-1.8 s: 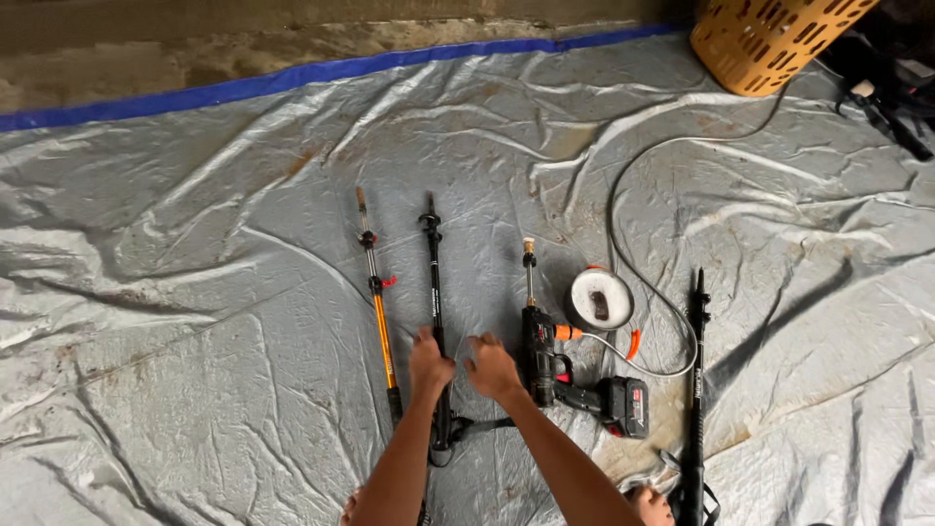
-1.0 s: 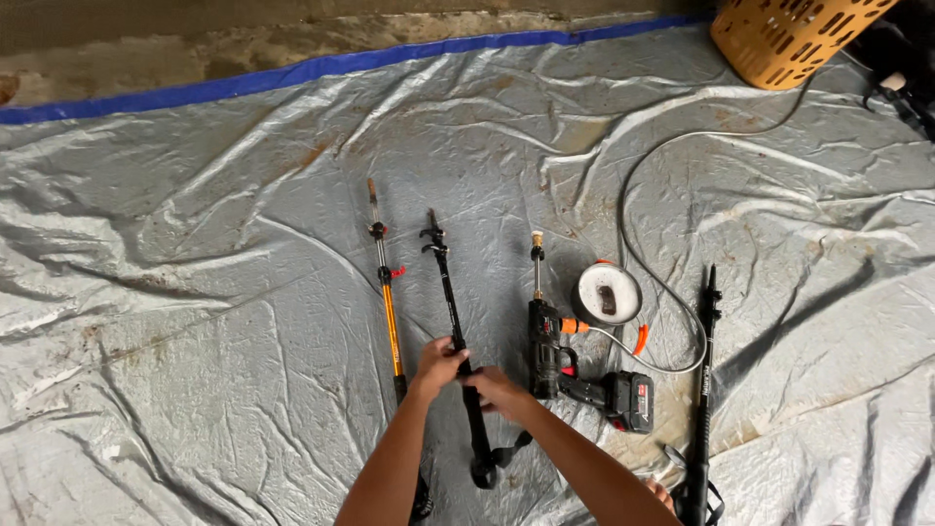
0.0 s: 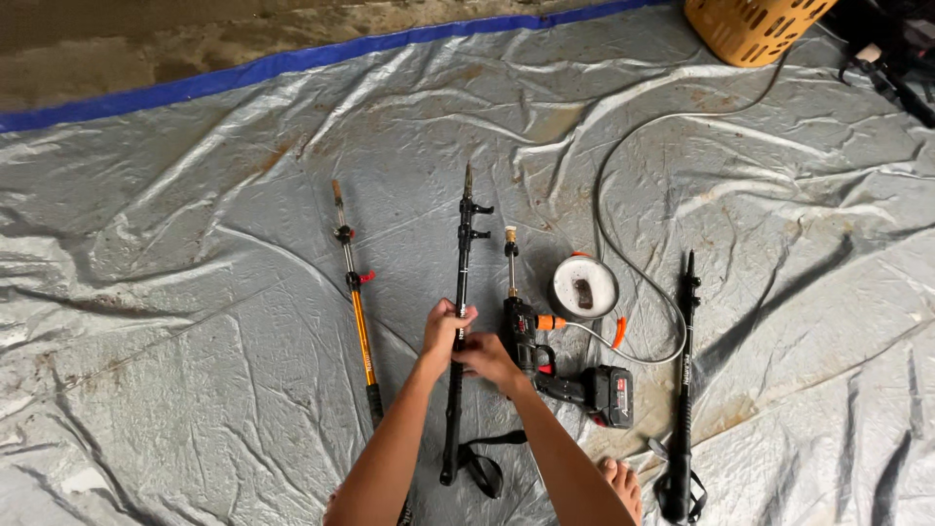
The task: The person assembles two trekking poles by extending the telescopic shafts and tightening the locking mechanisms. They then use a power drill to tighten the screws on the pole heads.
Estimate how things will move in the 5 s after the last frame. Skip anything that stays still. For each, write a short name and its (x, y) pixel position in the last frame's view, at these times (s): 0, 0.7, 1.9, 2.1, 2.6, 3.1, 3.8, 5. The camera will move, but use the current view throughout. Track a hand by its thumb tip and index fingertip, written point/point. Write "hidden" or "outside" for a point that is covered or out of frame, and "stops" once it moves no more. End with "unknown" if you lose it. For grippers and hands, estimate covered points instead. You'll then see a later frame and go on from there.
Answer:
black trekking pole: (459, 339) (474, 351) (466, 364) (468, 366) (469, 368) (478, 364) (479, 364) (476, 372)
thin silver pole shaft with tip: (467, 183) (501, 200) (491, 209) (495, 205) (489, 206) (486, 197) (486, 195) (483, 211)
left hand: (474, 314)/(462, 314) (473, 321)/(469, 329) (478, 275)/(483, 264) (482, 275)/(482, 263) (495, 285)/(471, 263) (489, 290)/(467, 241) (478, 290)/(469, 246) (476, 263)/(471, 253)
right hand: (449, 352)/(456, 348) (483, 295)/(481, 300) (481, 263)/(490, 255) (483, 256)/(488, 255) (481, 257)/(491, 251) (487, 258)/(496, 248) (478, 260)/(490, 259) (483, 255)/(489, 246)

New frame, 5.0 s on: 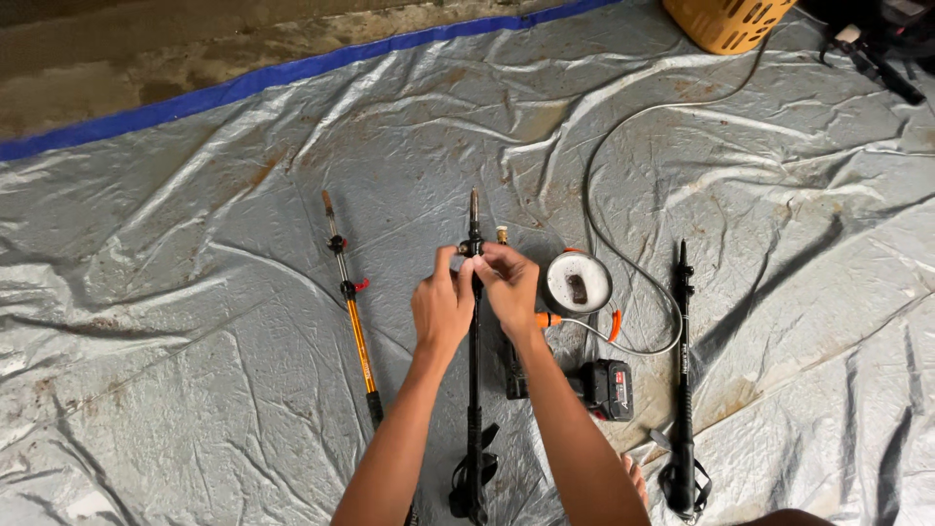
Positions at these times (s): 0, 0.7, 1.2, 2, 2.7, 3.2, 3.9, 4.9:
black trekking pole: (475, 373) (472, 375) (471, 376) (473, 383) (468, 386) (470, 391) (477, 393) (480, 396)
thin silver pole shaft with tip: (473, 212) (470, 214) (468, 214) (470, 223) (469, 223) (479, 231) (488, 233) (483, 217)
left hand: (469, 264)/(463, 254) (454, 248)/(454, 254) (454, 251)/(454, 261) (464, 261)/(476, 258) (475, 273)/(475, 263) (493, 272)/(499, 268) (496, 282)/(499, 270) (491, 269)/(496, 276)
right hand: (476, 256)/(481, 246) (467, 261)/(481, 246) (464, 260)/(479, 247) (480, 242)/(483, 237) (469, 237)/(459, 246) (477, 240)/(466, 250) (489, 221)/(474, 230) (476, 256)/(467, 265)

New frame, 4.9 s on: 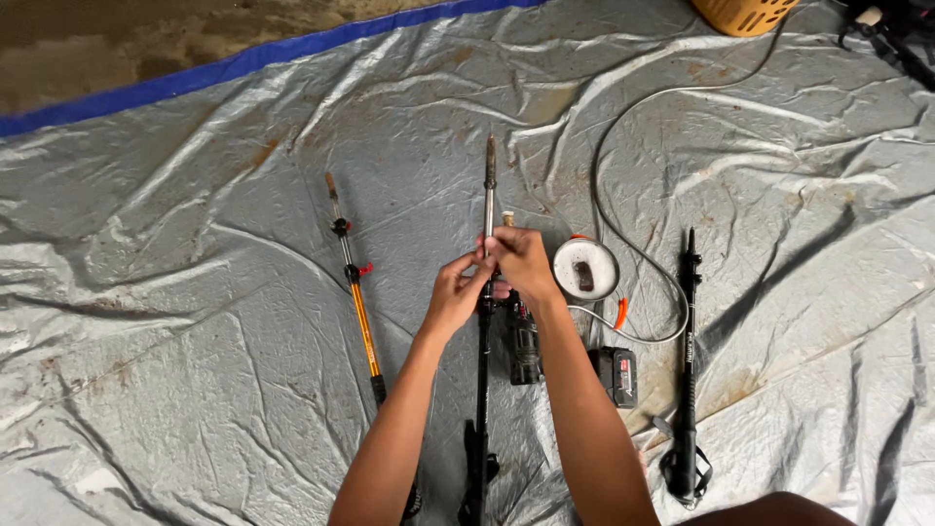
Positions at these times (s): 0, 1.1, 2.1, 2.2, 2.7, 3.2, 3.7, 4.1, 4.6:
thin silver pole shaft with tip: (489, 202) (499, 190) (487, 167) (489, 162) (489, 153) (491, 130) (494, 131) (496, 136) (499, 139)
left hand: (496, 255)/(501, 262) (502, 281)/(502, 275) (498, 277)/(497, 271) (497, 277)/(498, 273) (495, 282)/(496, 279) (491, 271)/(486, 266) (495, 276)/(489, 267) (496, 283)/(492, 272) (503, 293)/(495, 280)
right hand: (481, 242)/(472, 250) (502, 183)/(487, 191) (473, 236)/(468, 252) (475, 238)/(466, 255) (478, 232)/(462, 242) (479, 248)/(474, 245) (481, 247)/(485, 256) (478, 249)/(472, 259) (490, 235)/(476, 249)

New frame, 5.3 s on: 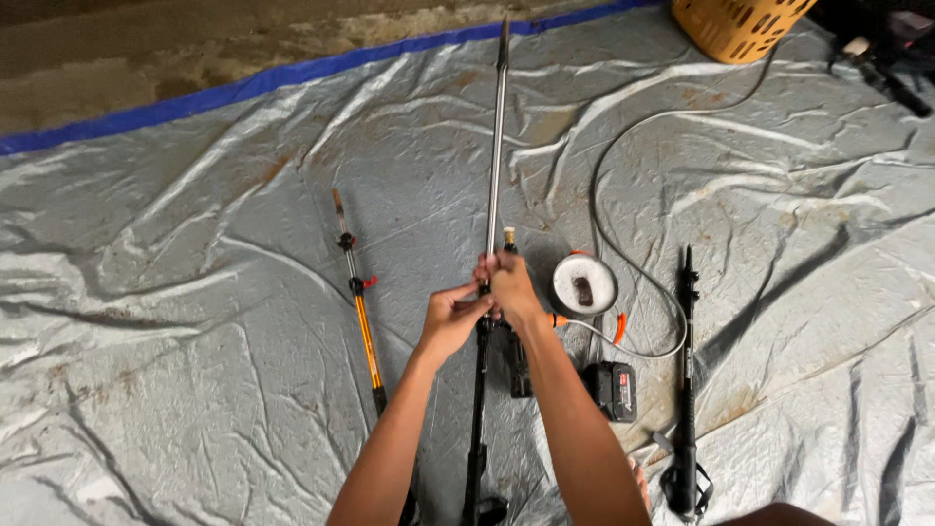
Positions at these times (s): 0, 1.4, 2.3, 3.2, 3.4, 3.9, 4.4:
right hand: (491, 258)/(476, 272) (481, 264)/(472, 274) (494, 241)/(483, 254) (488, 250)/(475, 268) (488, 250)/(484, 266) (496, 247)/(482, 250) (488, 235)/(481, 234)

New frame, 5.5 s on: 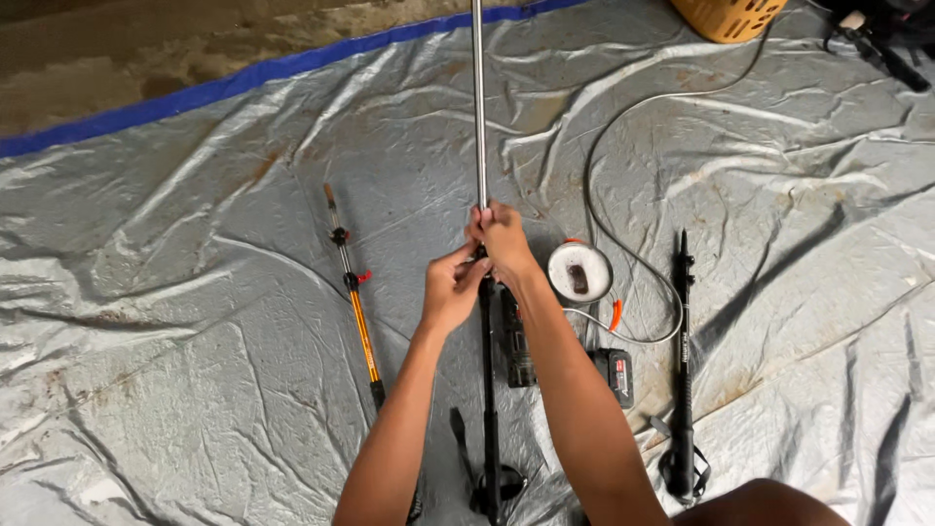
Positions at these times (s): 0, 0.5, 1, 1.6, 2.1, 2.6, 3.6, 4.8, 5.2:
black trekking pole: (488, 383) (484, 379) (487, 385) (487, 393) (483, 393) (488, 394) (467, 362) (471, 366) (472, 370)
thin silver pole shaft with tip: (479, 110) (486, 101) (473, 108) (488, 119) (497, 121) (499, 121) (495, 256) (471, 332) (471, 332)
left hand: (487, 261)/(484, 239) (491, 262)/(486, 240) (490, 278)/(492, 253) (501, 291)/(493, 264) (498, 295)/(493, 265) (499, 297)/(494, 266) (452, 240)/(444, 217) (459, 242)/(452, 218) (462, 259)/(448, 231)
right hand: (487, 205)/(476, 219) (487, 204)/(472, 221) (475, 216)/(467, 234) (490, 208)/(482, 221) (490, 205)/(483, 216) (495, 191)/(482, 202) (475, 348)/(478, 336) (471, 240)/(480, 218) (460, 242)/(467, 231)

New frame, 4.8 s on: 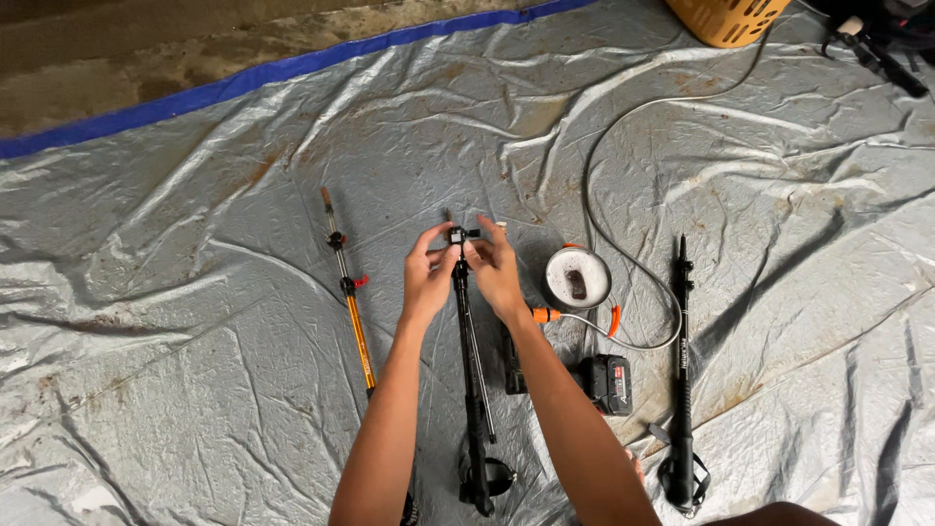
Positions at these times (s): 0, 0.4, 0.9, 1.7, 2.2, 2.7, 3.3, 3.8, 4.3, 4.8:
black trekking pole: (469, 368) (470, 372) (477, 373) (481, 364) (478, 360) (473, 358) (481, 359) (486, 348) (483, 332) (478, 320)
left hand: (456, 244)/(449, 219) (459, 260)/(444, 232) (486, 283)/(468, 259) (490, 286)/(482, 263) (461, 273)/(460, 274) (449, 267)/(455, 277) (493, 288)/(487, 274) (499, 299)/(490, 288) (495, 312)/(482, 294) (491, 321)/(475, 305)
right hand: (468, 241)/(477, 219) (457, 243)/(465, 232) (461, 239)/(450, 228) (471, 243)/(477, 244) (468, 266)/(471, 233) (461, 267)/(466, 233) (477, 220)/(489, 210) (475, 235)/(475, 229) (474, 254)/(484, 256) (468, 274)/(470, 267)

